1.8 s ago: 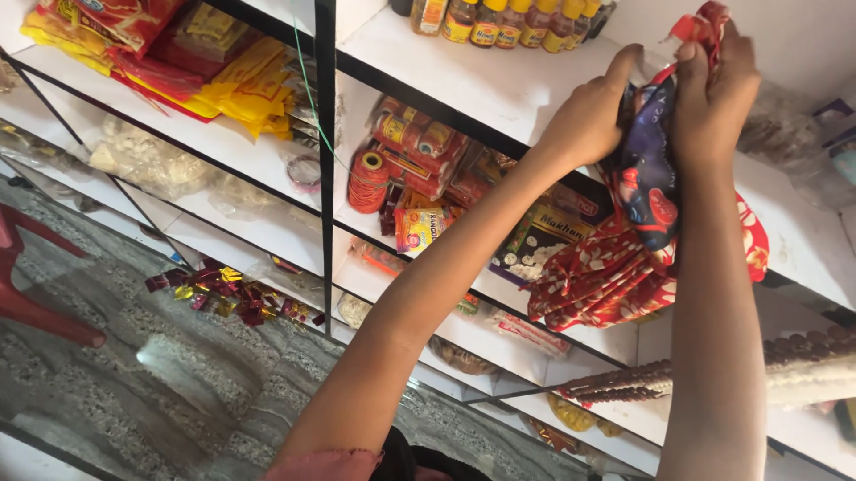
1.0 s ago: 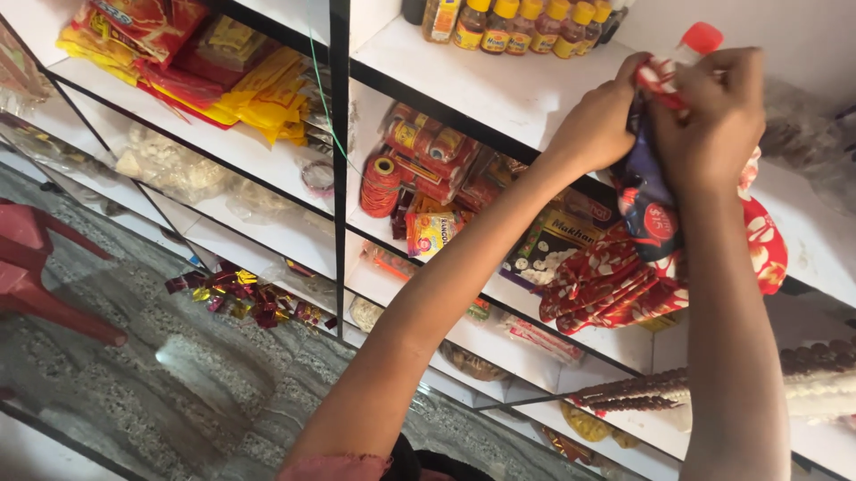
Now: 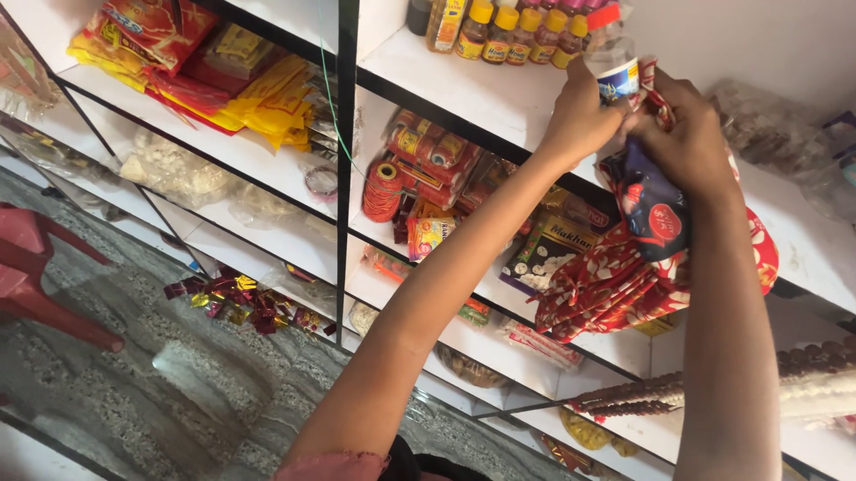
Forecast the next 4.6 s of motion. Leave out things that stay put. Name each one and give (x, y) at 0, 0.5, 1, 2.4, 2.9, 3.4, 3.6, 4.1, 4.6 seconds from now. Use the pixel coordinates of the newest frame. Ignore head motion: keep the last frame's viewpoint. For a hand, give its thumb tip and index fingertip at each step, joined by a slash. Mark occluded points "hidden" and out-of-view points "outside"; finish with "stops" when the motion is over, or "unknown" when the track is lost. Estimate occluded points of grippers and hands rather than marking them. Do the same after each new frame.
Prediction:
clear bottle with red cap: (614, 64) (616, 75) (602, 74) (601, 74) (591, 70) (625, 80) (632, 80) (614, 69) (628, 90)
left hand: (631, 99)/(594, 62) (640, 100)/(605, 48) (632, 86)/(591, 57) (635, 76)/(592, 44) (631, 74)/(587, 48) (632, 94)/(614, 45) (632, 93)/(617, 49) (633, 85)/(595, 34) (630, 115)/(608, 38)
right hand: (627, 117)/(642, 75) (613, 136)/(651, 67) (614, 135)/(645, 74) (615, 139)/(645, 67) (620, 132)/(645, 68) (610, 137)/(632, 92) (620, 122)/(636, 107) (641, 117)/(653, 113) (670, 105)/(661, 82)

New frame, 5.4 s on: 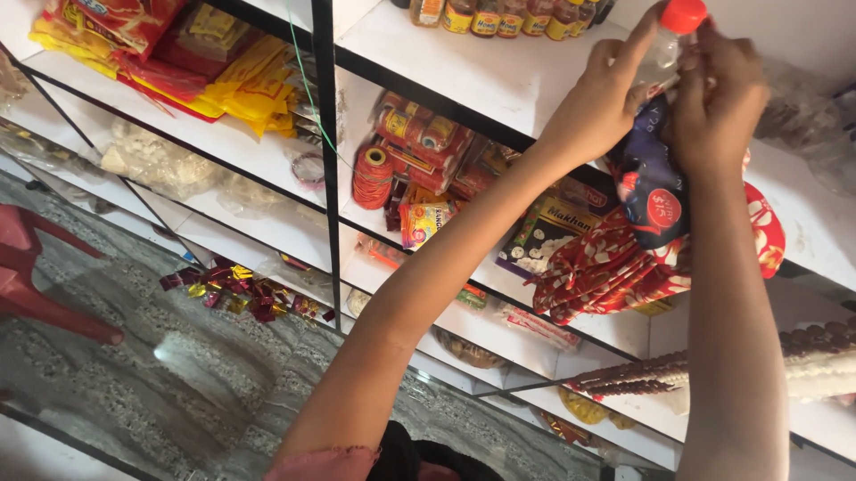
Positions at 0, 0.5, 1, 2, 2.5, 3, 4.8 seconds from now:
red floral cloth with navy patch: (658, 227) (657, 231) (661, 227) (669, 221) (663, 226) (666, 229) (685, 210)
clear bottle with red cap: (661, 56) (650, 54) (645, 50) (676, 40) (450, 272) (478, 233) (500, 232)
left hand: (643, 92)/(650, 11) (653, 81)/(627, 17) (654, 64)/(624, 18) (670, 83)/(646, 10) (461, 287)/(449, 253) (485, 247)/(466, 218) (512, 263)/(486, 224)
right hand: (697, 69)/(694, 40) (665, 88)/(656, 91) (625, 117)/(648, 76) (645, 97)/(658, 51) (630, 113)/(641, 79) (633, 107)/(644, 74) (855, 85)/outside

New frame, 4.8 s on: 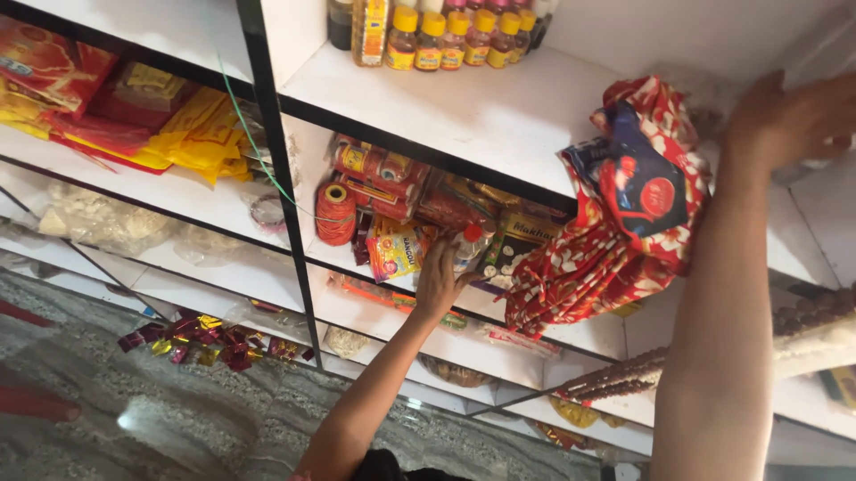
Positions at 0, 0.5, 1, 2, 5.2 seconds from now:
red floral cloth with navy patch: (629, 220) (629, 220) (629, 220) (627, 211) (638, 241)
small honey bottle with yellow cap: (401, 41) (401, 41) (401, 41) hidden (580, 99)
left hand: (483, 277)/(453, 241) (484, 272)/(454, 237) (484, 271)/(460, 237) (427, 69)/(432, 35) (575, 85)/(566, 84)

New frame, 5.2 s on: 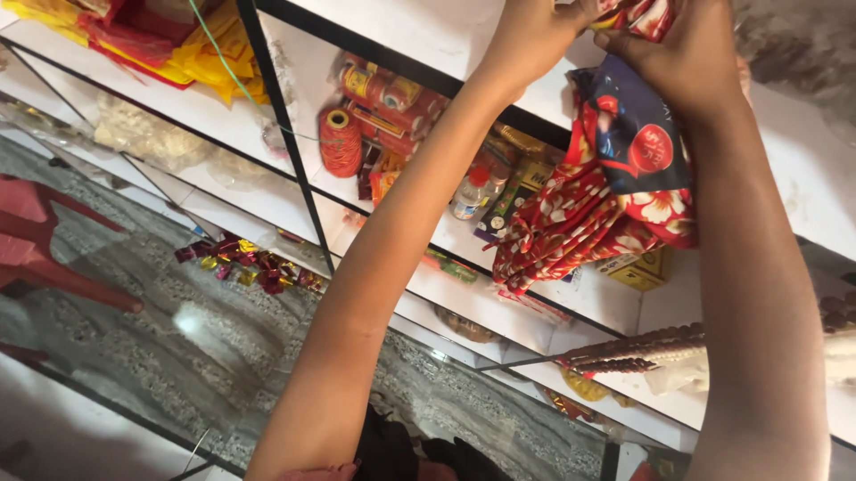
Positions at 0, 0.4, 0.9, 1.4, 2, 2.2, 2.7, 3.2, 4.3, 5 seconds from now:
red floral cloth with navy patch: (626, 180) (628, 181) (616, 175) (625, 175) (627, 171) (621, 177) (613, 180) (638, 168) (656, 195) (665, 192)
small honey bottle with yellow cap: (605, 16) (593, 9) (594, 40) (595, 29) outside outside outside outside hidden (351, 261)
left hand: outside (617, 19)/outside (616, 47)/(609, 22) (615, 47)/(603, 30) outside outside outside outside (616, 3)/outside (370, 260)/(365, 252)
right hand: (605, 37)/outside (624, 30)/(653, 9) (601, 8)/outside outside outside outside (621, 17)/(612, 7) outside (665, 38)/(675, 24) unknown

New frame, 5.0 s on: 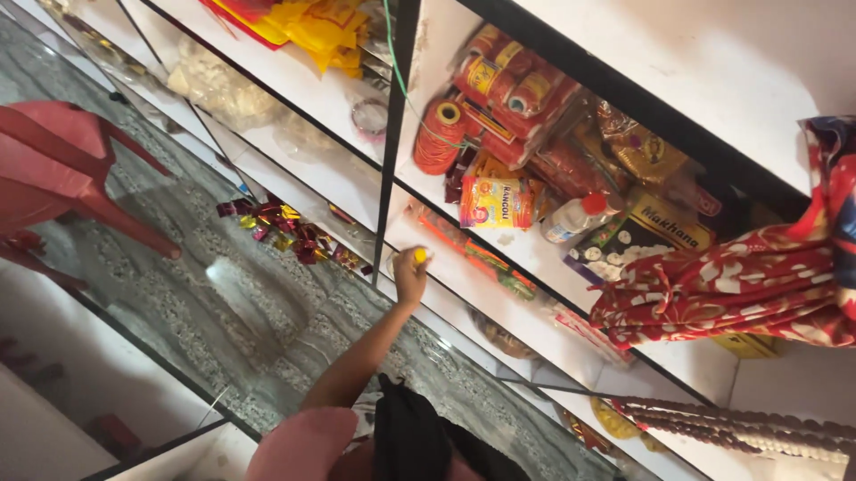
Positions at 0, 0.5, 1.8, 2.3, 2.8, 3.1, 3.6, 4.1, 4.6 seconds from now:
red floral cloth with navy patch: (826, 277) (835, 276) (846, 284) (831, 269) (844, 267) (834, 267) outside (854, 288) (844, 282)
small honey bottle with yellow cap: (419, 262) (419, 229) (425, 240) stops
small honey bottle with yellow cap: outside outside outside outside (800, 33) (830, 56) (820, 74) (827, 71) (834, 81)
left hand: (427, 258)/(423, 249) (417, 233)/(413, 230) (454, 294)/(456, 289) (727, 9)/outside unknown

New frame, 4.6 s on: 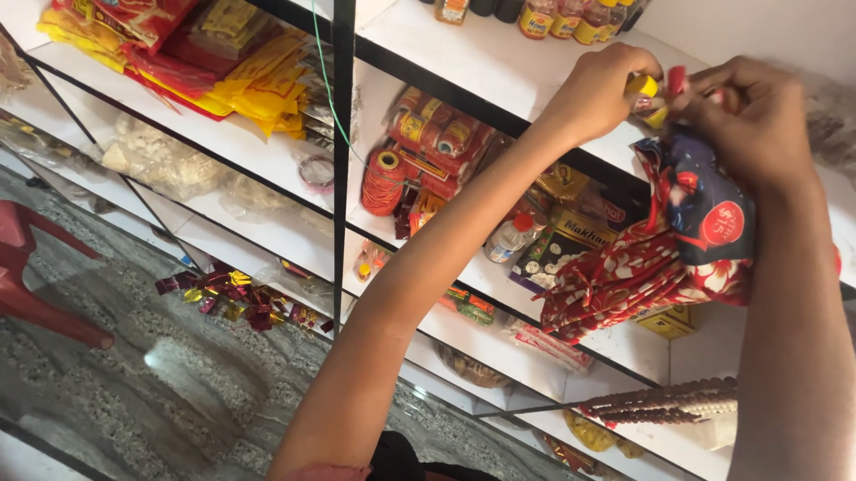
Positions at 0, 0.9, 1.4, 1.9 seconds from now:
left hand: (643, 92)/(653, 69) (646, 118)/(644, 80) (636, 97)/(659, 73) (643, 106)/(652, 77)
right hand: (677, 107)/(686, 97) (663, 119)/(678, 92) (684, 95)/(691, 69) (680, 114)/(682, 94)

